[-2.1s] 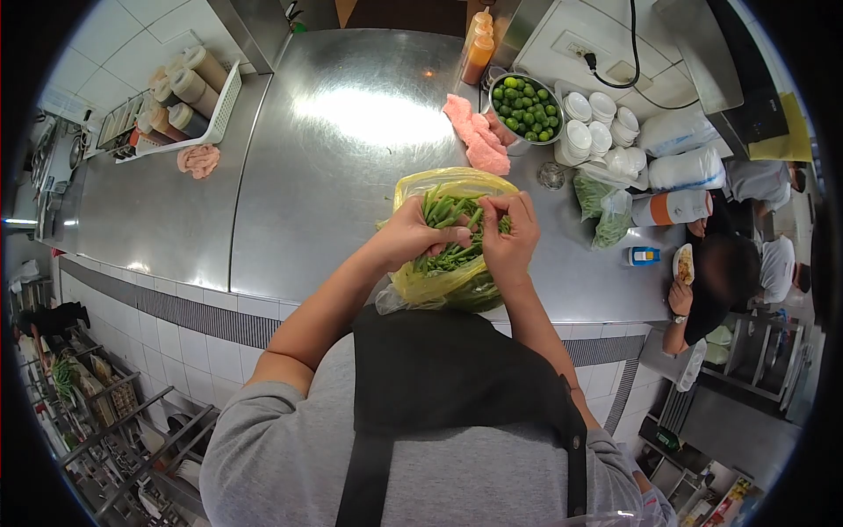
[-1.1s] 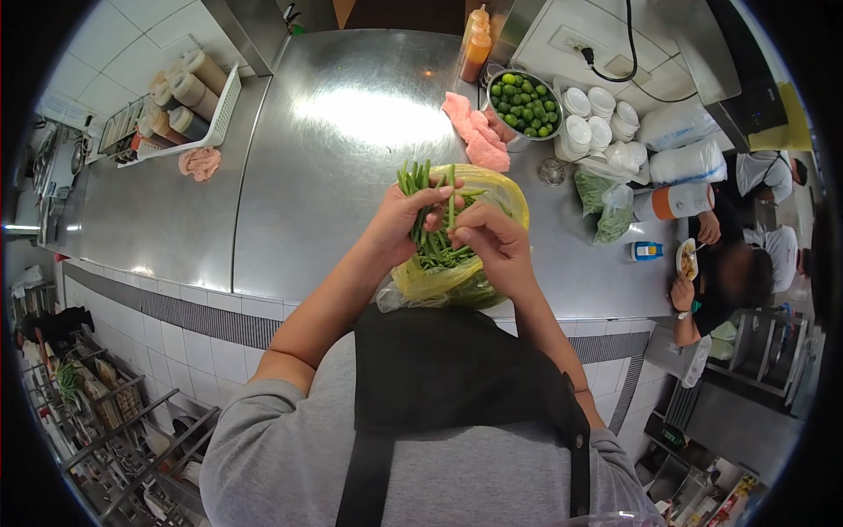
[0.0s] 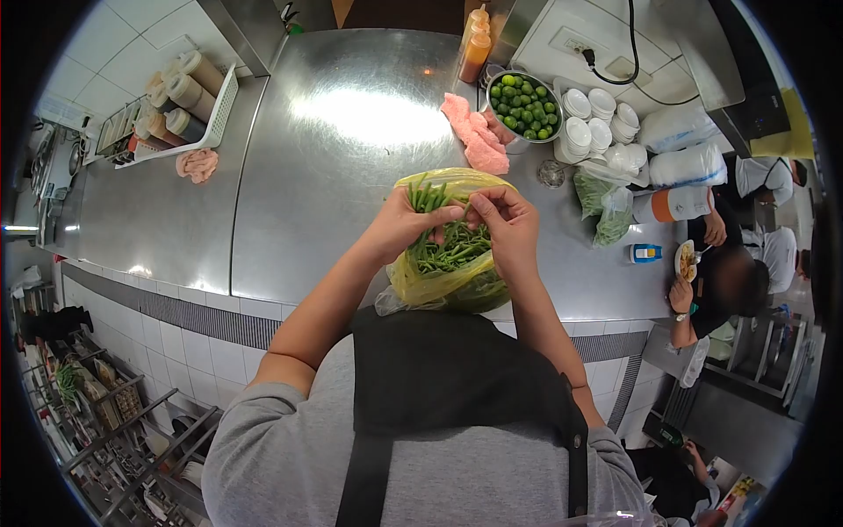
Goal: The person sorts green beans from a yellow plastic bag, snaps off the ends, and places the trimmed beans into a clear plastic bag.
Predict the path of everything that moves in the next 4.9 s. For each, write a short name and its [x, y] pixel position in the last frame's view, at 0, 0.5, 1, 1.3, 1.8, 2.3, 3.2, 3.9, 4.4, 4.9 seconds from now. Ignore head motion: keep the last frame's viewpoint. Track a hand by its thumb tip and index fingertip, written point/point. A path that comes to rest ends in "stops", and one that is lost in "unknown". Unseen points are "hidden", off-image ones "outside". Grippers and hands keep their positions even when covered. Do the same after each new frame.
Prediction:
bunch of green beans: [425, 211] [430, 215] [405, 193] [408, 193] [412, 201] [431, 203] [450, 234] [437, 197] [430, 199] [406, 200]
left hand: [457, 205]/[456, 206] [464, 216]/[464, 210] [432, 175]/[435, 173] [437, 178]/[440, 173] [420, 173]/[429, 171] [444, 185]/[443, 196] [482, 244]/[480, 238] [472, 198]/[466, 191] [465, 198]/[457, 192] [422, 176]/[423, 179]
right hand: [474, 199]/[472, 200] [475, 209]/[483, 212] [462, 234]/[457, 237] [485, 213]/[490, 225] [464, 259]/[459, 257] [482, 253]/[488, 245] [500, 236]/[500, 223] [476, 253]/[470, 243] [469, 242]/[473, 242] [449, 266]/[463, 262]

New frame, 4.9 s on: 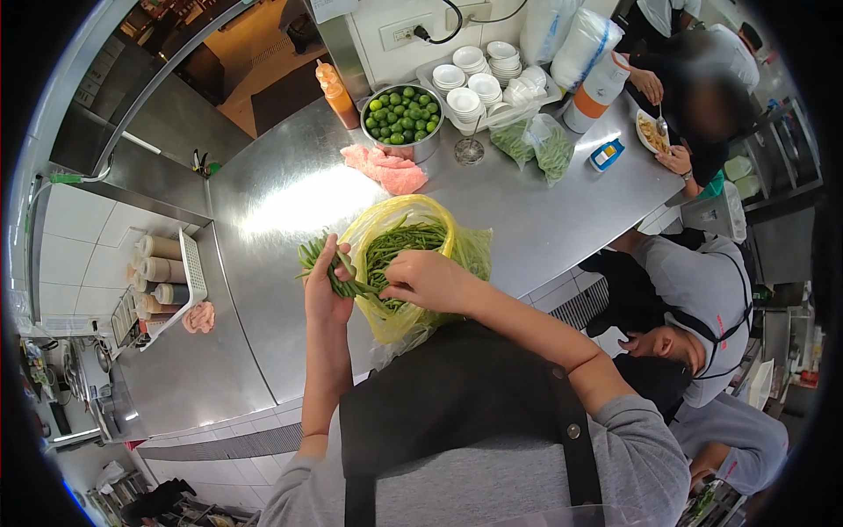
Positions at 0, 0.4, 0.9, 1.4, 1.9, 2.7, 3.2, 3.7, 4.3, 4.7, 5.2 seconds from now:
bunch of green beans: [328, 266] [338, 270] [333, 267] [361, 269] [324, 269] [345, 281] [372, 353] [491, 407] [483, 419] [514, 419] [535, 432]
left hand: [328, 241]/[332, 242] [333, 239]/[338, 246] [337, 239]/[339, 252] [390, 256]/[394, 252] [339, 245]/[347, 241] [343, 250]/[353, 261] [373, 322]/[380, 337] [519, 397]/[521, 390] [507, 416]/[507, 412] [538, 422]/[535, 415] [558, 432]/[556, 432]
right hand: [390, 297]/[400, 286] [390, 289]/[383, 276] [388, 291]/[388, 285] [407, 256]/[411, 249] [402, 256]/[397, 253] [394, 271]/[390, 262] [438, 324]/[428, 311] [533, 400]/[531, 389] [523, 415]/[520, 409] [552, 418]/[551, 416] [575, 412]/[581, 411]

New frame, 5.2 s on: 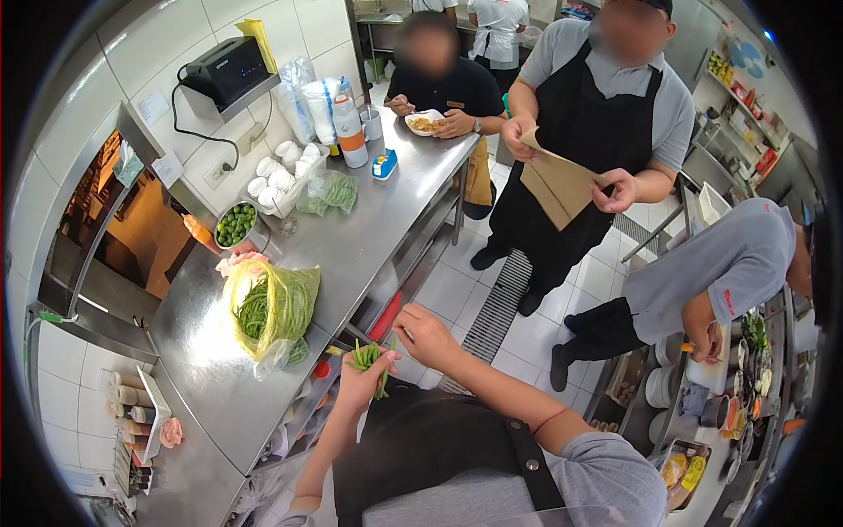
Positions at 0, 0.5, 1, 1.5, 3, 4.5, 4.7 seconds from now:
bunch of green beans: [367, 361] [333, 346] [232, 329] [207, 316] [206, 292] hidden hidden
left hand: [392, 353]/[396, 356] [351, 335]/[353, 333] [233, 314]/[237, 312] [211, 300]/[214, 299] [211, 278]/[212, 280] [242, 296]/[239, 292] [240, 294]/[243, 296]
right hand: [397, 330]/[401, 326] [370, 333]/[375, 330] [258, 314]/[255, 311] [231, 305]/[235, 301] [239, 286]/[241, 284] [219, 301]/[218, 297] [225, 307]/[223, 302]

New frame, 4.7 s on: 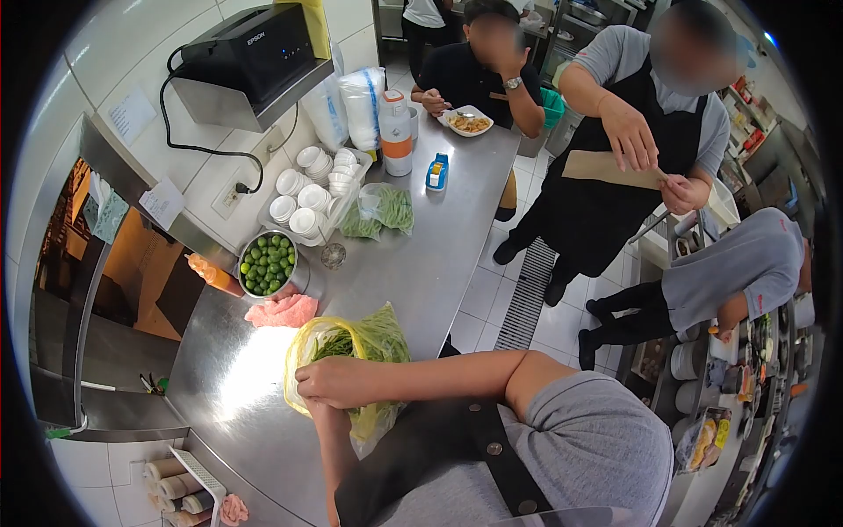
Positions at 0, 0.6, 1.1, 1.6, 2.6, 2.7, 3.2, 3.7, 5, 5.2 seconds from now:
bunch of green beans: hidden [295, 392] [302, 390] [304, 393] [300, 392] [298, 393] [312, 395] [303, 398] [294, 401] [293, 402]
left hand: [323, 370]/[320, 367] [303, 376]/[298, 374] [308, 374]/[304, 372] [311, 378]/[307, 378] [317, 378]/[312, 375] [311, 379]/[308, 377] [326, 385]/[322, 384] [320, 389]/[318, 378] [289, 385]/[296, 373] [291, 385]/[297, 376]
right hand: [321, 399]/[315, 393] [366, 390]/[356, 383] [358, 389]/[339, 374] [362, 388]/[343, 367] [325, 374]/[322, 368] [313, 372]/[309, 368] [305, 380]/[305, 373] [319, 359]/[321, 352] [327, 419]/[311, 419] [329, 401]/[318, 397]

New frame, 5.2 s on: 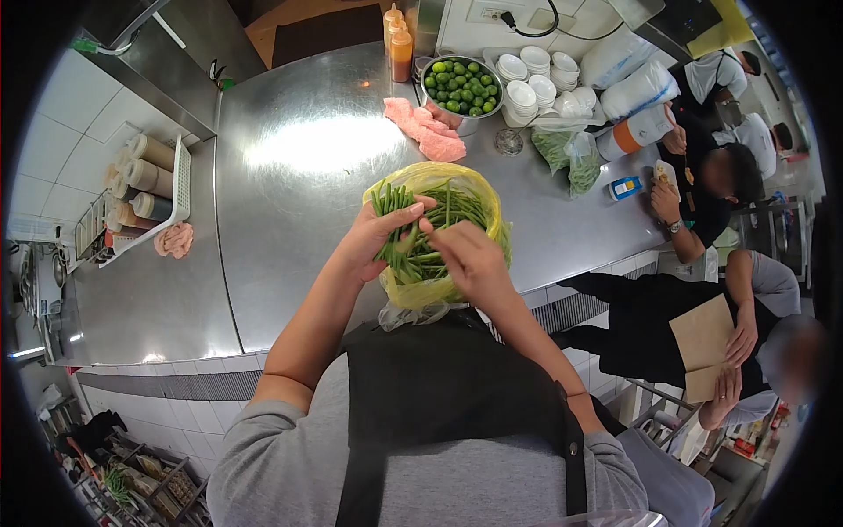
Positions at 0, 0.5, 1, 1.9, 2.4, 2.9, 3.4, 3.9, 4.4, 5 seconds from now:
bunch of green beans: [396, 217] [380, 221] [428, 232] [403, 208] [391, 204] [398, 214] [424, 224] [428, 229] [403, 206] [394, 206]
left hand: [419, 203]/[429, 200] [395, 198]/[402, 196] [449, 229]/[451, 216] [436, 201]/[435, 198] [418, 190]/[418, 187] [420, 198]/[414, 204] [453, 230]/[452, 220] [458, 230]/[456, 228] [429, 198]/[433, 189] [422, 199]/[426, 190]
right hand: [435, 254]/[433, 241] [448, 232]/[453, 225] [470, 238]/[469, 234] [471, 229]/[470, 224] [422, 267]/[426, 258] [460, 227]/[470, 223] [470, 216]/[466, 217] [479, 203]/[480, 198] [466, 235]/[448, 225] [441, 244]/[434, 248]

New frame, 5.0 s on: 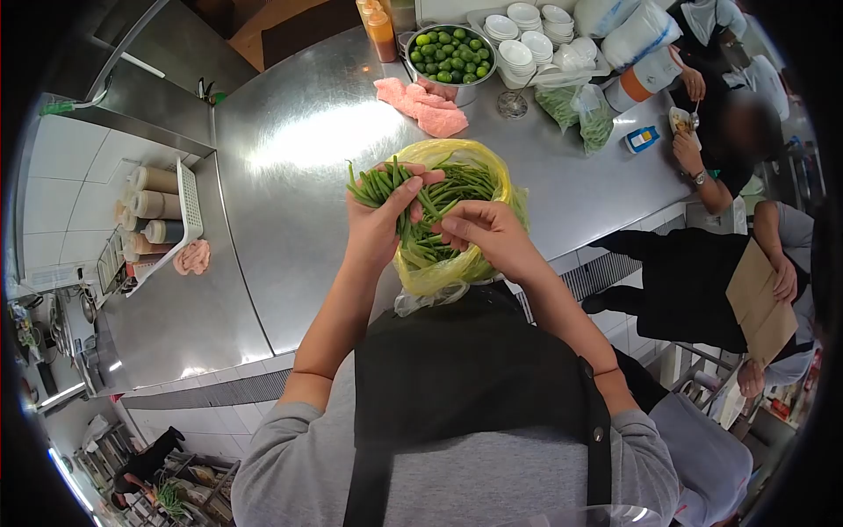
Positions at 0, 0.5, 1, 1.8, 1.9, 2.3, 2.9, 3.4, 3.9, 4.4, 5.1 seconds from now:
bunch of green beans: [387, 192] [401, 198] [394, 193] [386, 184] [382, 185] [384, 182] [395, 190] [420, 209] [421, 207] [401, 205] [419, 197]
left hand: [415, 180]/[419, 169] [435, 188]/[434, 178] [423, 182]/[425, 173] [407, 169]/[408, 160] [410, 170]/[408, 160] [397, 165]/[402, 157] [411, 175]/[414, 171] [458, 211]/[453, 199] [450, 214]/[443, 198] [413, 181]/[415, 191] [450, 196]/[448, 186]
right hand: [445, 224]/[439, 229] [453, 219]/[448, 217] [450, 227]/[449, 225] [448, 212]/[456, 214] [455, 204]/[461, 208] [452, 235]/[456, 233] [464, 197]/[467, 192] [474, 188]/[472, 188] [475, 191]/[473, 187] [475, 213]/[469, 210] [482, 199]/[476, 191]

